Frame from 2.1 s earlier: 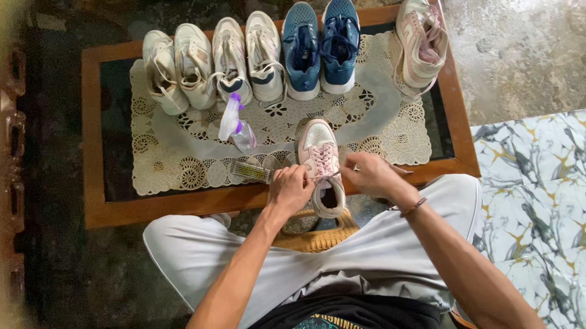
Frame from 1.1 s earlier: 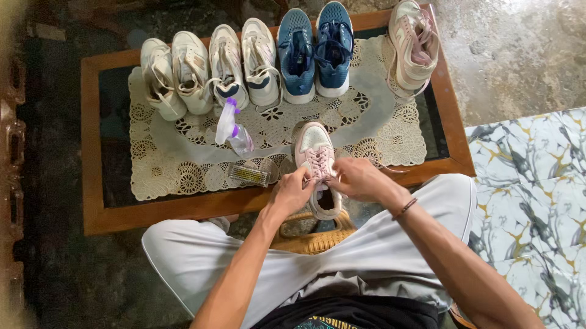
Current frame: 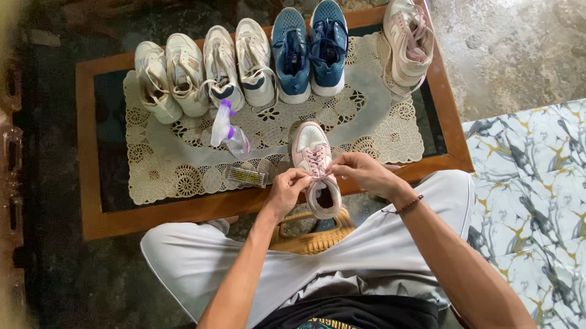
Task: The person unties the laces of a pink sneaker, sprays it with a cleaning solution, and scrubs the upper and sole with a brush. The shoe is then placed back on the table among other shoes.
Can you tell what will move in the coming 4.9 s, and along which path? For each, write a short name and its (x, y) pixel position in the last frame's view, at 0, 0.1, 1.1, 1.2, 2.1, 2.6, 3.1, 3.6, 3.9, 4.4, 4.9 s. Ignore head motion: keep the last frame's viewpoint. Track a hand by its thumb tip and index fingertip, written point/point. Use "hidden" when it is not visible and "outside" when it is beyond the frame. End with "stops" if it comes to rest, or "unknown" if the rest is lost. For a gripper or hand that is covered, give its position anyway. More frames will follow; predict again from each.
left hand: (308, 179)/(311, 178) (310, 178)/(315, 177) (318, 174)/(321, 172) (320, 174)/(321, 170) (316, 172)/(303, 171) (318, 179)/(307, 178) (319, 176)/(309, 175) (317, 173)/(322, 167) (299, 179)/(302, 175) (296, 185)/(299, 183) (296, 185)/(297, 178)
right hand: (332, 170)/(330, 175) (332, 167)/(328, 173) (323, 154)/(324, 152) (324, 153)/(326, 153) (317, 171)/(318, 171) (324, 182)/(321, 179) (319, 182)/(323, 176) (320, 180)/(321, 173) (328, 184)/(327, 171) (339, 182)/(340, 180) (341, 184)/(341, 174)

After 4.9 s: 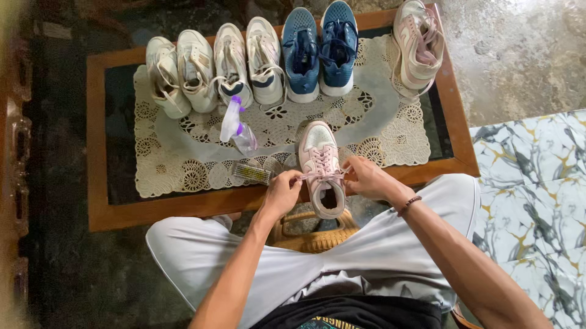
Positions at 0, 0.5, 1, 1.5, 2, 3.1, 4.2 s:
pink and white sneaker: (321, 168) (322, 168) (322, 165) (321, 164) (322, 165) (307, 152) (301, 141)
clear spray bottle with purple nozzle: (239, 129) (239, 129) (239, 129) (239, 129) (239, 129) (241, 135) (337, 133)
left hand: (300, 182)/(301, 175) (311, 175)/(312, 162) (319, 183)/(322, 172) (325, 190)/(326, 183) (324, 193)/(314, 192) (254, 150)/(228, 145) (326, 151)/(318, 139)
right hand: (346, 182)/(346, 172) (342, 158)/(342, 159) (328, 185)/(325, 185) (335, 177)/(337, 174) (339, 190)/(350, 181) (312, 165)/(317, 148) (321, 141)/(335, 107)

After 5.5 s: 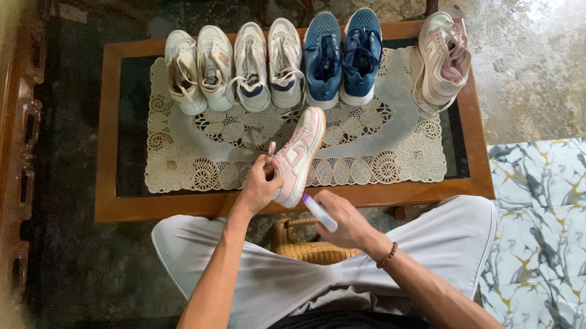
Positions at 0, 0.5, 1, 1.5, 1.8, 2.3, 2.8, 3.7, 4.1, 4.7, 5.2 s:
pink and white sneaker: (297, 157) (297, 159) (306, 161) (308, 160) (306, 160) (319, 165) (318, 163) (318, 163) (317, 168) (301, 180) (302, 178)
clear spray bottle with purple nozzle: (328, 219) (346, 205) (348, 192) (331, 217) (336, 218) (372, 146) stops
small scrubbing brush: (264, 175) (264, 175) (264, 175) (264, 175) (264, 175) (264, 175) (274, 181) (329, 166) (353, 172) (299, 192) (292, 193)
left hand: (282, 179)/(276, 168) (283, 178)/(277, 173) (294, 188)/(285, 179) (292, 183)/(291, 183) (291, 176)/(291, 175) (312, 191)/(311, 189) (263, 185)/(273, 171) (323, 189)/(321, 163) (307, 215)/(302, 197) (283, 186)/(277, 177) (280, 191)/(278, 188)
right hand: (319, 223)/(318, 207) (331, 199)/(338, 190) (333, 182)/(339, 174) (322, 226)/(320, 211) (329, 223)/(331, 212) (359, 141)/(381, 122) (329, 173)/(372, 144) (321, 171)/(322, 154) (338, 175)/(343, 166) (302, 202)/(308, 174) (297, 210)/(300, 179)

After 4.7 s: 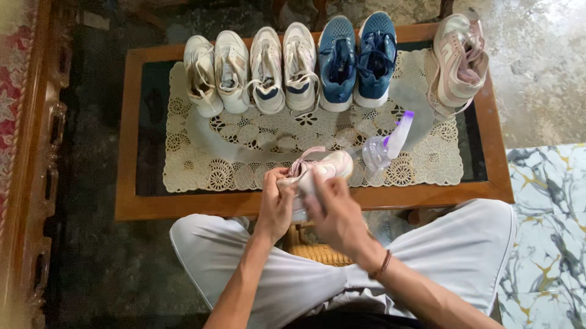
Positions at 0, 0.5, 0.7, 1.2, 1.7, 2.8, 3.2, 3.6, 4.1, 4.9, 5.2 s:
small scrubbing brush: (311, 190) (304, 192) (338, 162) (322, 167) (311, 187) (329, 159) (331, 160) (324, 164) (341, 165) (313, 184) (311, 201)
left hand: (293, 185)/(286, 176) (289, 190)/(287, 187) (286, 192)/(284, 192) (292, 196)/(286, 194) (284, 198)/(280, 191) (277, 187)/(277, 180) (281, 178)/(282, 177) (280, 178)/(281, 179) (283, 179)/(285, 181) (274, 181)/(292, 186) (275, 178)/(289, 180)
right hand: (312, 201)/(317, 173) (306, 209)/(309, 177) (328, 172)/(334, 150) (317, 178)/(318, 161) (304, 209)/(308, 182) (319, 171)/(320, 150) (320, 171)/(324, 151) (321, 173)/(321, 155) (329, 172)/(331, 148) (313, 196)/(312, 169) (312, 216)/(307, 186)

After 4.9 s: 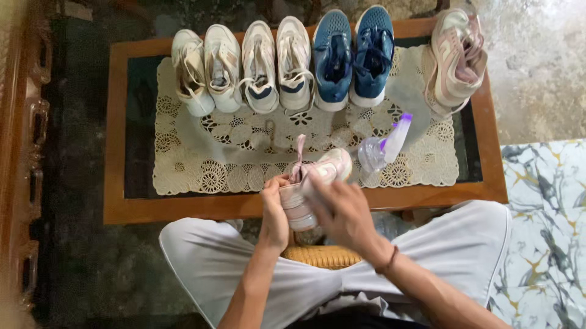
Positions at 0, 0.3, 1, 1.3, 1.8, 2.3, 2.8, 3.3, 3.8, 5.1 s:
small scrubbing brush: (314, 194) (311, 212) (308, 219) (315, 178) (332, 173) (326, 177) (311, 196) (311, 202) (329, 179) (305, 186)
left hand: (272, 184)/(290, 188) (274, 180)/(288, 182) (281, 187)/(288, 184) (285, 184)/(294, 180) (277, 180)/(286, 180) (290, 187)/(294, 187) (286, 187)/(289, 188) (282, 189)/(286, 193) (295, 182)/(292, 187) (283, 192)/(269, 191)
right hand: (313, 201)/(312, 173) (311, 222)/(307, 191) (304, 227)/(303, 194) (307, 188)/(311, 159) (318, 181)/(322, 156) (319, 183)/(322, 156) (309, 212)/(311, 181) (308, 208)/(310, 179) (327, 192)/(330, 165) (301, 196)/(302, 171)

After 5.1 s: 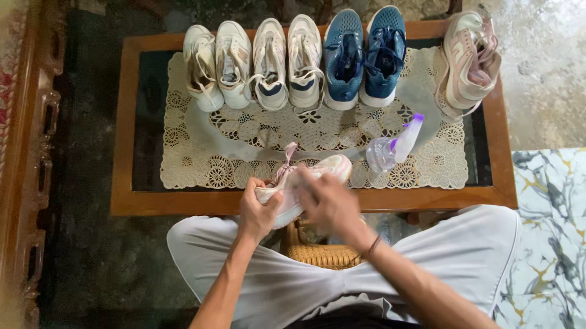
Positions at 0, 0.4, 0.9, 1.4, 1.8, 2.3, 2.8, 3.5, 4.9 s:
pink and white sneaker: (300, 186) (303, 184) (305, 183) (307, 180) (306, 178) (310, 178) (311, 179) (308, 186) (307, 181)
small scrubbing brush: (304, 186) (307, 190) (304, 199) (307, 196) (314, 171) (305, 181) (302, 186) (325, 170) (301, 179)
left hand: (282, 191)/(268, 191) (287, 187)/(273, 187) (287, 182)/(273, 184) (287, 177)/(275, 180) (284, 163)/(279, 178) (279, 165)/(277, 175) (279, 168)/(278, 177) (283, 171)/(279, 180) (276, 174)/(276, 179)
right hand: (301, 195)/(302, 170) (305, 200)/(307, 171) (301, 207)/(303, 177) (303, 203)/(306, 173) (309, 177)/(316, 153) (301, 190)/(307, 162) (301, 197)/(309, 167) (321, 175)/(327, 156) (297, 184)/(301, 158)

